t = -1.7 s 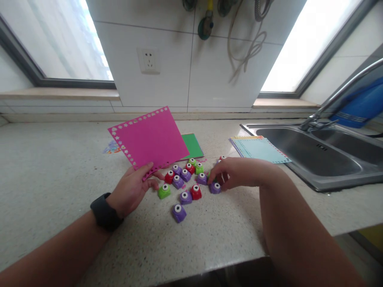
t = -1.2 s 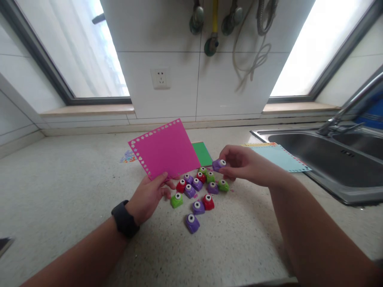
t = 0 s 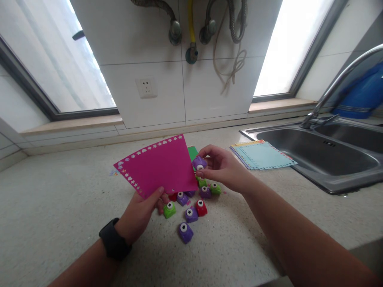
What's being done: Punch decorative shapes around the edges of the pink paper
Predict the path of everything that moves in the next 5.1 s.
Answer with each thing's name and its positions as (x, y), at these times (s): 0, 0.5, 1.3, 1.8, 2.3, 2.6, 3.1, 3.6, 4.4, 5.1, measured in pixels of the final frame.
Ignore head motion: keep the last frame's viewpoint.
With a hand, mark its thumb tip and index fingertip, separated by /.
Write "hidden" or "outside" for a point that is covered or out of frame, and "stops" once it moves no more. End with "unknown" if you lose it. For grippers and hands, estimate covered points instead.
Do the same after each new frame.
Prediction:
pink paper sheet: (159, 167) (157, 168) (145, 161) (144, 160) (152, 161) (152, 161) (151, 162) (152, 163) stops
purple craft punch: (199, 165) (199, 169) (191, 176) (184, 175) (179, 177) (176, 177) (172, 180) stops
left hand: (165, 187)/(166, 195) (164, 187)/(165, 196) (160, 182)/(159, 179) (160, 182)/(161, 180) (161, 184)/(166, 190) (161, 183)/(167, 191) (162, 184)/(168, 190) (163, 185)/(169, 193) (163, 185)/(169, 195) (166, 188)/(173, 195)
right hand: (196, 175)/(200, 160) (195, 179)/(193, 165) (187, 186)/(191, 173) (177, 183)/(182, 171) (177, 179)/(175, 174) (175, 179)/(175, 176) (172, 177)/(173, 181) (171, 177)/(174, 182) stops

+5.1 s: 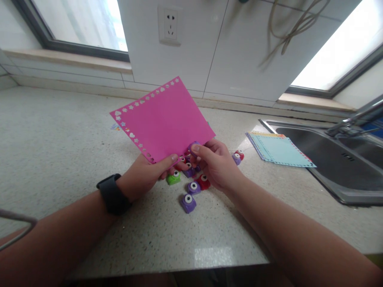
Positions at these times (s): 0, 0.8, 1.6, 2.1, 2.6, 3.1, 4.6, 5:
pink paper sheet: (164, 123) (161, 119) (169, 126) (182, 130) (184, 121) (178, 124) (155, 118) (158, 118)
purple craft punch: (194, 148) (209, 158) (206, 172) stops
red craft punch: (204, 182) (204, 182) (204, 182) (204, 182) (204, 182) (204, 182) (199, 149) (203, 138)
left hand: (179, 155)/(183, 164) (172, 148)/(179, 158) (170, 153)/(176, 153) (167, 154)/(178, 165) (172, 161)/(187, 169) (177, 166)/(181, 178) (165, 141)/(167, 156) (168, 142)/(179, 154)
right hand: (190, 146)/(192, 151) (206, 160)/(206, 160) (206, 153)/(211, 159) (205, 140)/(202, 143) (207, 136)/(204, 138) (206, 138)/(202, 140) (216, 146)/(206, 143) (223, 141)/(217, 119)

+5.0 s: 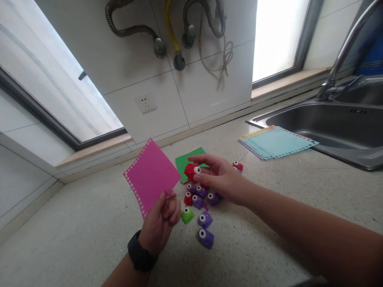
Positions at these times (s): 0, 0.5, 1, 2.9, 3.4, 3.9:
pink paper sheet: (151, 176) (151, 175) (150, 175) (136, 180) (141, 180) (152, 179)
red craft punch: (192, 171) (193, 171) (190, 179) (186, 187) stops
left hand: (166, 190)/(176, 196) (165, 190)/(175, 198) (166, 190)/(177, 197) (164, 191)/(174, 196) (168, 193)/(171, 213) (171, 193)/(172, 215)
right hand: (193, 177)/(189, 160) (192, 171)/(187, 167) (190, 193)/(189, 175) (183, 202)/(188, 181) (184, 194)/(186, 180) (182, 187)/(182, 189)

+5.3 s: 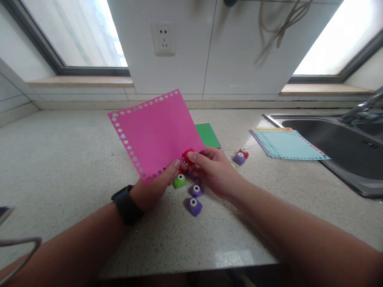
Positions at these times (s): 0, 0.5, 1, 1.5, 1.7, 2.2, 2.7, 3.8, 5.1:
pink paper sheet: (157, 136) (158, 134) (156, 134) (157, 130) (155, 127) (157, 128) (165, 130) (156, 136) (137, 133)
red craft punch: (189, 157) (190, 158) (189, 158) (204, 152) (202, 168) (205, 180) stops
green craft punch: hidden hidden hidden hidden hidden hidden hidden (216, 160) (196, 162)
left hand: (182, 159)/(173, 182) (185, 161)/(174, 183) (182, 161)/(172, 183) (170, 152)/(186, 166) (168, 150)/(184, 157) (169, 151)/(184, 155) (173, 154)/(186, 162) (176, 157)/(179, 172) (171, 150)/(173, 171)
right hand: (186, 153)/(187, 162) (187, 154)/(189, 162) (187, 155)/(188, 160) (200, 150)/(199, 155) (199, 171)/(198, 171) (202, 186)/(205, 183) (201, 148)/(200, 151) (212, 154)/(219, 157) (193, 173)/(187, 154)

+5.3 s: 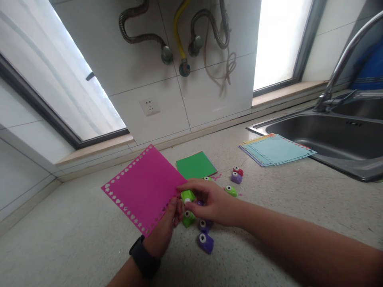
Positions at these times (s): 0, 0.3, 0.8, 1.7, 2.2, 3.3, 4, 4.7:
pink paper sheet: (145, 187) (168, 175) (197, 222) (195, 213) (195, 213) (193, 212) (195, 216) (194, 218)
green craft punch: (188, 197) (206, 175) (219, 186) (219, 173) (217, 176) (216, 174) (215, 176) (212, 183)
left hand: (177, 196)/(182, 210) (177, 196)/(175, 194) (186, 208)/(188, 196) (181, 201)/(180, 200) (181, 201)/(180, 201) (182, 200)/(181, 201) (184, 202)/(184, 201) (185, 202)/(187, 201)
right hand: (188, 206)/(177, 191) (203, 184)/(194, 176) (219, 192)/(208, 189) (221, 186)/(215, 168) (219, 188)/(213, 169) (216, 186)/(211, 170) (214, 184)/(207, 173) (208, 184)/(208, 187)

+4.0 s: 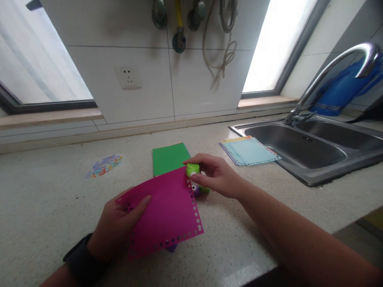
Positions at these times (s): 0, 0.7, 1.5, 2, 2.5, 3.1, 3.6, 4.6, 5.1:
green craft punch: (193, 170) (188, 177) (187, 178) (186, 179) (186, 180) (186, 181) (186, 181) (189, 180) (205, 160)
right hand: (190, 179)/(184, 165) (184, 178)/(183, 181) (182, 178)/(185, 183) (181, 179)/(186, 185) (181, 179)/(187, 186) (181, 180)/(190, 188) (181, 181)/(189, 188) (183, 181)/(190, 184) (201, 157)/(204, 162)

